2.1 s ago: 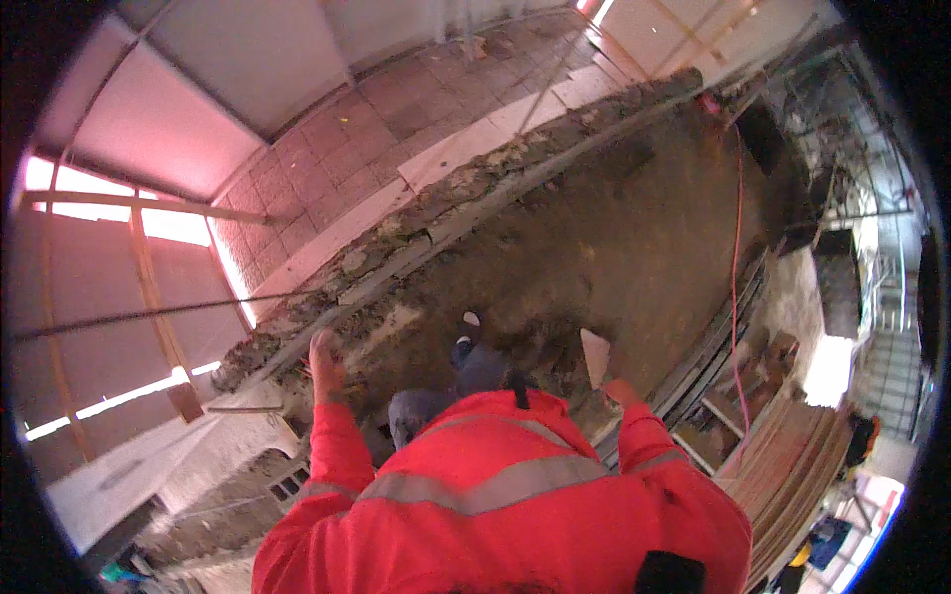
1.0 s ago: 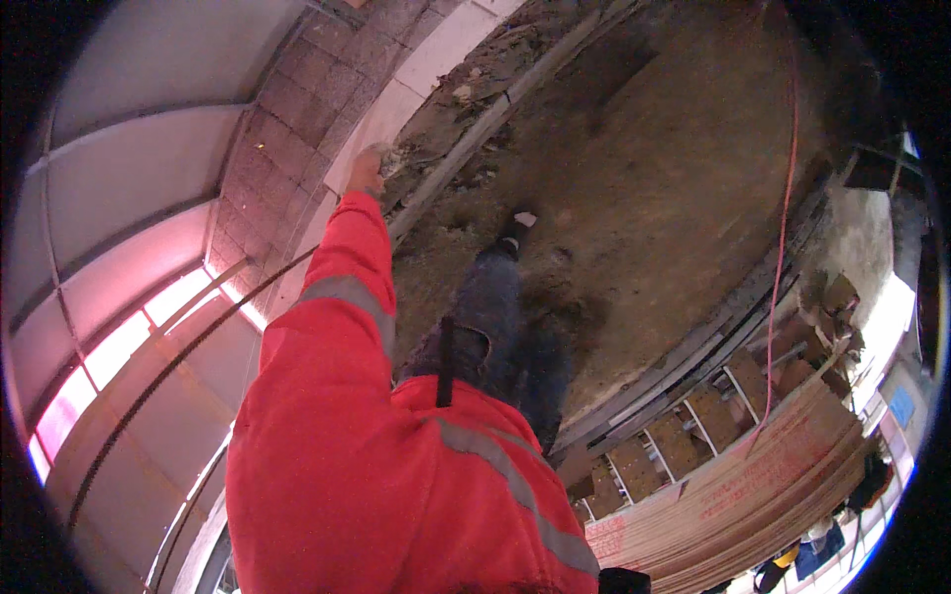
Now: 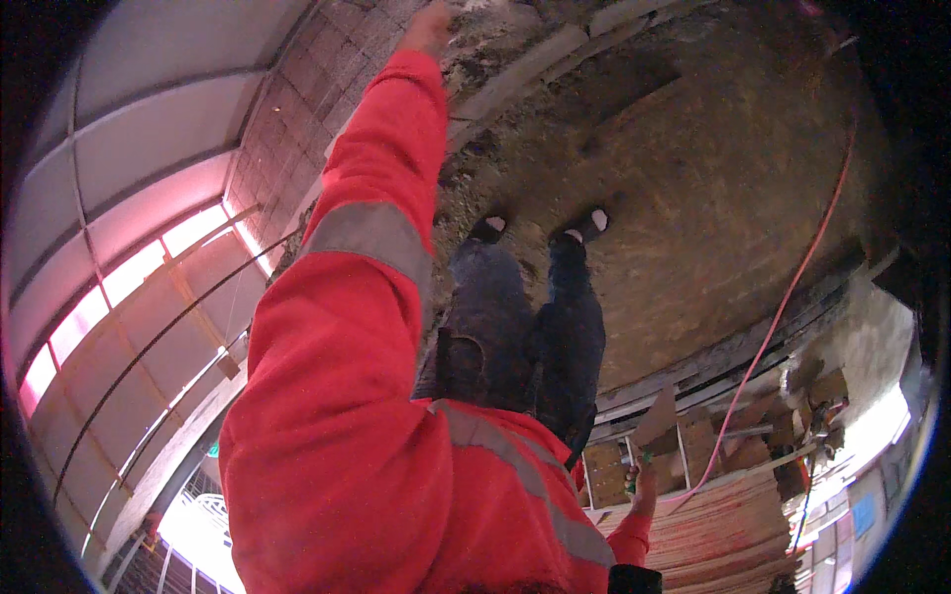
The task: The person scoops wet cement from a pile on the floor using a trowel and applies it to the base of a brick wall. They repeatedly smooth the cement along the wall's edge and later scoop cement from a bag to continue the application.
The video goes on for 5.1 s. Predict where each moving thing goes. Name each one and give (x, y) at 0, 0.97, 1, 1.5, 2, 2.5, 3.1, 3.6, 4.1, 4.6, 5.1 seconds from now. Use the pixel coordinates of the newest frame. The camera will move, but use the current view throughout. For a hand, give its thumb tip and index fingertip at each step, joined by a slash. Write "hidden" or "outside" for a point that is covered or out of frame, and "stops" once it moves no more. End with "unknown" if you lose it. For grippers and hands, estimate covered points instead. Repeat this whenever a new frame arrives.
pointed trowel with green handle: (652, 425) (719, 396) (721, 392) (759, 310) (807, 174) (594, 139) (530, 252) (297, 296) (306, 273) (276, 345) (285, 356)
left hand: (448, 25)/(454, 22) (440, 63)/(435, 62) (430, 66)/(425, 66) (343, 181)/(338, 186) (595, 450)/(594, 449) (590, 472)/(584, 474) (560, 484)/(563, 484) (408, 459)/(412, 459) (315, 428)/(319, 428) (325, 395)/(329, 398) (327, 386)/(325, 386)
right hand: (636, 459)/(634, 468) (701, 440)/(697, 448) (702, 438)/(699, 447) (779, 356)/(780, 363) (829, 222)/(834, 220) (659, 147)/(680, 141) (565, 258)/(565, 240) (314, 292)/(318, 288) (316, 281)/(317, 271) (267, 360)/(268, 359) (273, 378)/(271, 381)

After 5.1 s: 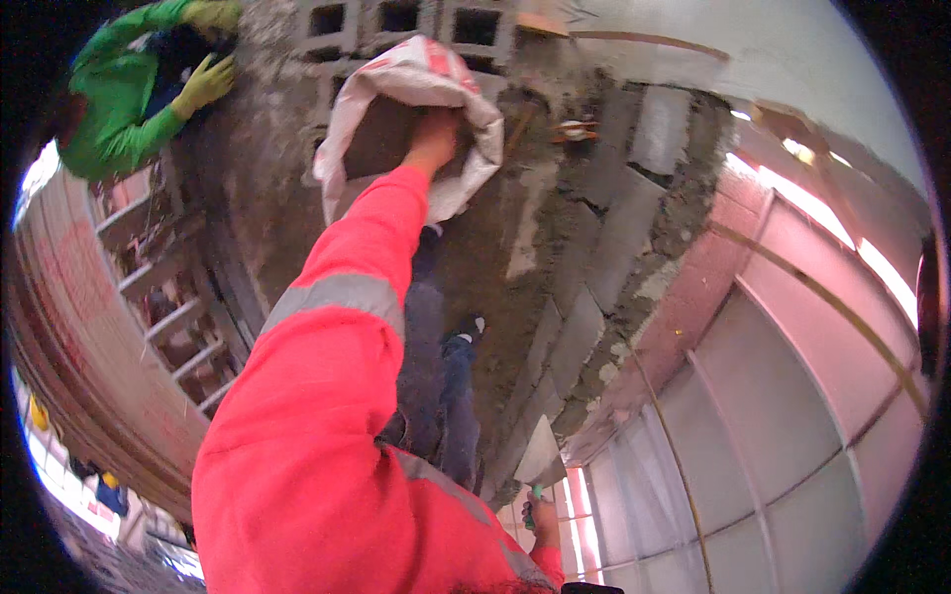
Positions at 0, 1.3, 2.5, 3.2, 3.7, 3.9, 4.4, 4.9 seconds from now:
pointed trowel with green handle: (538, 456) (560, 455) (355, 454) (320, 444) (341, 481) (347, 491) (359, 509) (373, 519)
left hand: (458, 136)/(462, 110) (435, 137)/(438, 126) (569, 469)/(573, 474) (519, 517)/(518, 520) (510, 529)/(510, 531) (502, 533)/(503, 534) (517, 522)/(516, 520) (523, 494)/(522, 492)
right hand: (529, 496)/(528, 502) (571, 428)/(570, 425) (357, 443)/(347, 440) (326, 443)/(321, 435) (340, 484)/(338, 478) (337, 490)/(334, 484) (350, 513)/(348, 514) (366, 530)/(361, 525)

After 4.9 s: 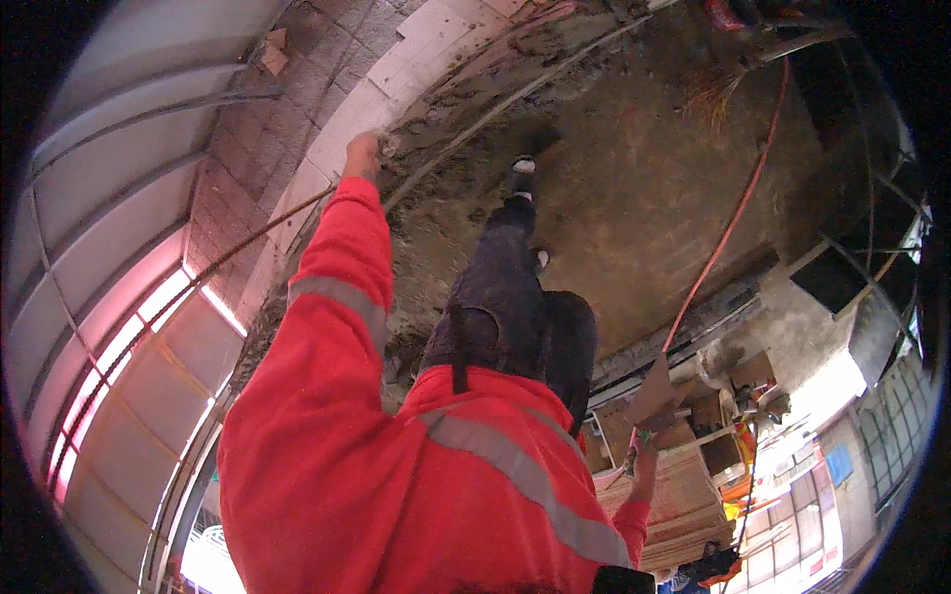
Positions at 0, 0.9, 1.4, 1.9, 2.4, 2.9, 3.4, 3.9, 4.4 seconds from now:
pointed trowel with green handle: (651, 399) (656, 420) (648, 412) (658, 398) (724, 349) (738, 290) (591, 268) (371, 408) (369, 478)
left hand: (382, 137)/(388, 136) (595, 15)/(594, 7) (525, 48)/(512, 49) (535, 50)/(527, 50) (432, 122)/(417, 121) (489, 423)/(468, 421) (568, 478)/(569, 476) (585, 469)/(589, 468) (509, 468)/(516, 470)
right hand: (635, 441)/(637, 436) (641, 452)/(638, 463) (636, 446)/(632, 455) (647, 437)/(643, 439) (721, 388)/(719, 397) (748, 298)/(753, 303) (597, 260)/(611, 247) (404, 399)/(408, 392) (332, 468)/(336, 462)

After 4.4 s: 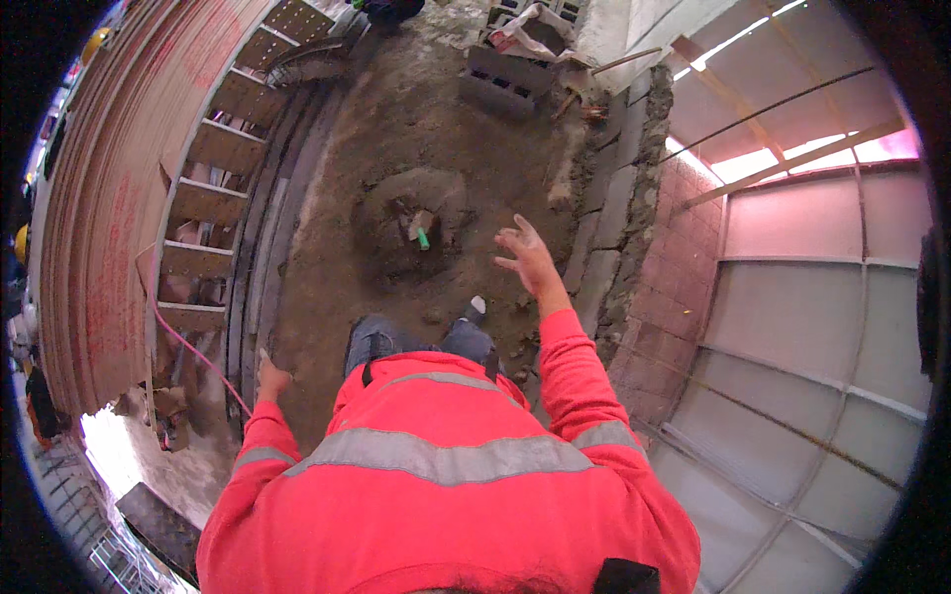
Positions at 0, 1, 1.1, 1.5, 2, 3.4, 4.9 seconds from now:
open white cement bag: (530, 37) (530, 37) (530, 37) (530, 37) (532, 36) (431, 20) (452, 31)
left hand: (269, 373)/(256, 364) (566, 64)/(557, 62) (654, 62)/(649, 56) (603, 64)/(601, 51) (510, 33)/(500, 31) (406, 21)/(403, 24) (466, 51)/(459, 51)
right hand: (501, 228)/(495, 227) (659, 105)/(658, 104) (664, 63)/(661, 62) (715, 83)/(700, 80) (568, 58)/(572, 65) (456, 13)/(458, 16) (532, 75)/(540, 82)

